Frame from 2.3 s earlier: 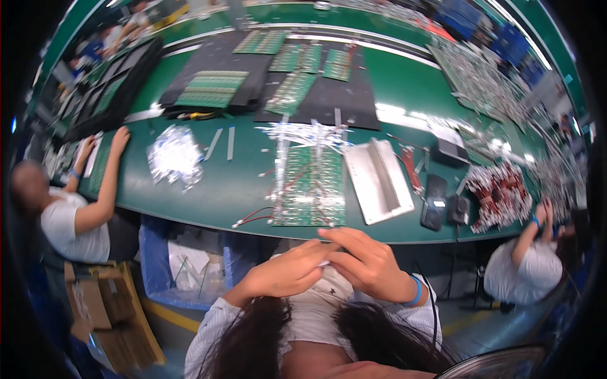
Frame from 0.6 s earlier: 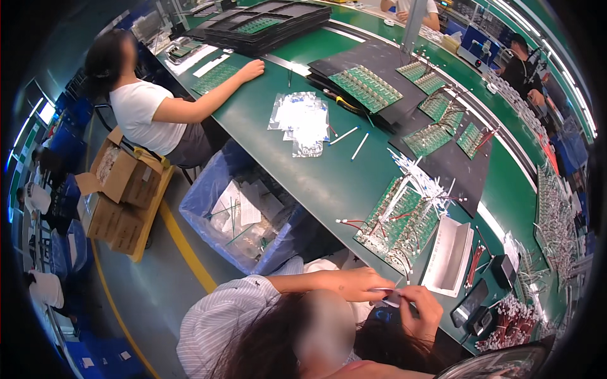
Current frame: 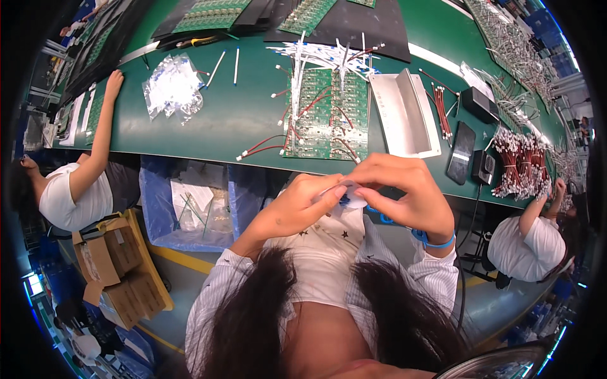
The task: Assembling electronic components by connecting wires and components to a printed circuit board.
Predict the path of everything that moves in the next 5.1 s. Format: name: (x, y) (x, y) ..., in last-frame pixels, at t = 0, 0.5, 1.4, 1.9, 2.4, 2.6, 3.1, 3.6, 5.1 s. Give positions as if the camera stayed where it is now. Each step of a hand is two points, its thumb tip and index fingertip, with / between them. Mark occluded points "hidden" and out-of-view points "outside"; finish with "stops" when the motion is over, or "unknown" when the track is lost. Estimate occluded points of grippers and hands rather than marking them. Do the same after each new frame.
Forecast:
clear plastic bag of flat cables: (349, 194) (343, 185) (347, 186) (348, 182) (348, 178) (345, 191) (343, 191) (340, 188) (329, 179)
left hand: (344, 193)/(352, 183) (344, 184)/(353, 175) (342, 190)/(347, 173) (339, 190)/(339, 182) (344, 181)/(344, 177) (352, 208)/(360, 171) (342, 205)/(357, 151) (339, 200)/(351, 147) (350, 175)/(353, 185)
right hand: (360, 193)/(354, 181) (360, 179)/(355, 171) (364, 177)/(351, 169) (367, 176)/(370, 171) (373, 170)/(368, 157) (365, 176)/(360, 163) (372, 190)/(373, 177) (365, 186)/(368, 175) (398, 137)/(392, 131)

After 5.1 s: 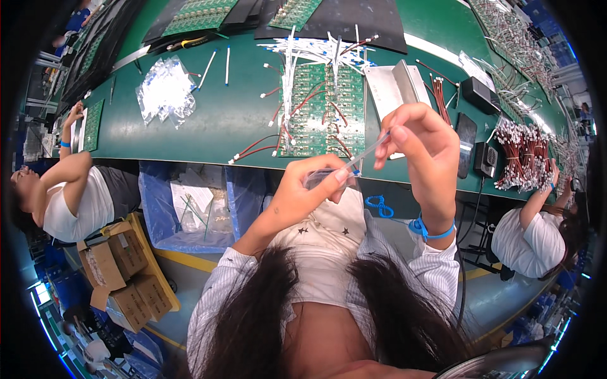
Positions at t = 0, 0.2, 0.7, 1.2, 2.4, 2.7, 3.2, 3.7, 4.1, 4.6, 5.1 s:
clear plastic bag of flat cables: (324, 177) (325, 176) (289, 200) (270, 194) (194, 116) (203, 73) (238, 73) stops
white flat cable with blue tips: (365, 153) (364, 146) (361, 195) (336, 216) (366, 122) (352, 115) (353, 123) (352, 121) (350, 121) (350, 120) (344, 122)
left hand: (345, 172)/(349, 182) (343, 171)/(349, 183) (318, 193)/(327, 184) (301, 201)/(315, 186) (149, 104)/(170, 100) (171, 47)/(187, 42) (220, 42)/(234, 42) (227, 44)/(241, 46) unknown
right hand: (393, 133)/(386, 125) (407, 114)/(385, 115) (377, 157)/(363, 195) (348, 240)/(338, 237) (366, 122)/(365, 116) (345, 126)/(346, 122) stops

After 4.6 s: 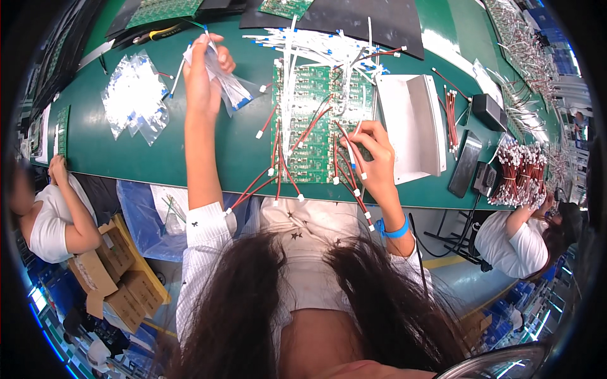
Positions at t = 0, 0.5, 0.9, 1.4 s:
right hand: (345, 145)/(350, 141) (346, 146)/(350, 140) (347, 149)/(352, 135) (450, 168)/(470, 174)

